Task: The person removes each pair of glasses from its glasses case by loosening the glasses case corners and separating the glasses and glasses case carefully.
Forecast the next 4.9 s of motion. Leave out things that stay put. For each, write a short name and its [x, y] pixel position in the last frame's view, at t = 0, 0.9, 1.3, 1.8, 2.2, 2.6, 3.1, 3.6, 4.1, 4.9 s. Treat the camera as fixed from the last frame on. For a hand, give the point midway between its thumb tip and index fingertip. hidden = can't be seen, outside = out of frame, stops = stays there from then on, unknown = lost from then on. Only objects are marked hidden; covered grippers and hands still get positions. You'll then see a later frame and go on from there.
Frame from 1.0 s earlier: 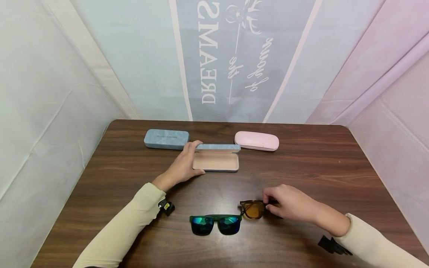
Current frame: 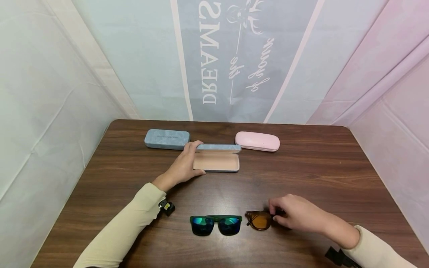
right hand: [277, 220] [280, 222] [280, 222] [280, 223] [276, 222] [275, 218] [272, 208] [267, 200] [263, 197] [262, 185]

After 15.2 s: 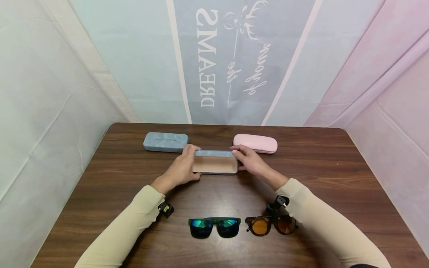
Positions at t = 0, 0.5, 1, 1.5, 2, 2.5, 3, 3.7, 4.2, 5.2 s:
blue-gray glasses case: [214, 162] [215, 163] [215, 163] [216, 165] [215, 165] [215, 165] [215, 165] [215, 165] [215, 165] [236, 162]
left hand: [203, 162] [203, 163] [203, 163] [205, 172] [204, 169] [205, 168] [205, 169] [205, 168] [205, 169] [224, 166]
right hand: [235, 151] [235, 151] [234, 153] [235, 159] [234, 159] [234, 158] [230, 161] [230, 165] [231, 166] [251, 162]

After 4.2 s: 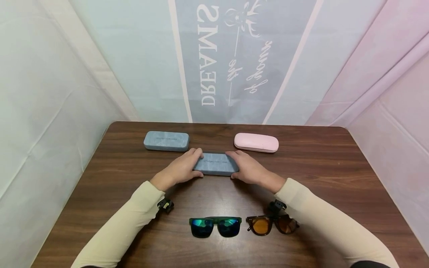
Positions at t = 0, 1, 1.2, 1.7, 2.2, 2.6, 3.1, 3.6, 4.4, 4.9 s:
blue-gray glasses case: [216, 164] [236, 162] [240, 161] [252, 161] [259, 161] stops
left hand: [206, 168] [224, 165] [229, 165] [241, 164] [249, 165] [252, 164] stops
right hand: [231, 165] [252, 161] [256, 161] [267, 162] [275, 161] stops

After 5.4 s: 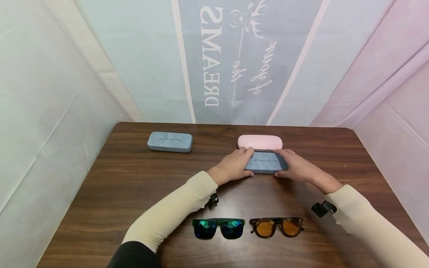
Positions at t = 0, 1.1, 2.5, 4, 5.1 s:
left hand: [257, 166] [256, 157] [246, 151] [210, 141] [175, 137]
right hand: [279, 162] [275, 156] [264, 152] [239, 142] [224, 143]

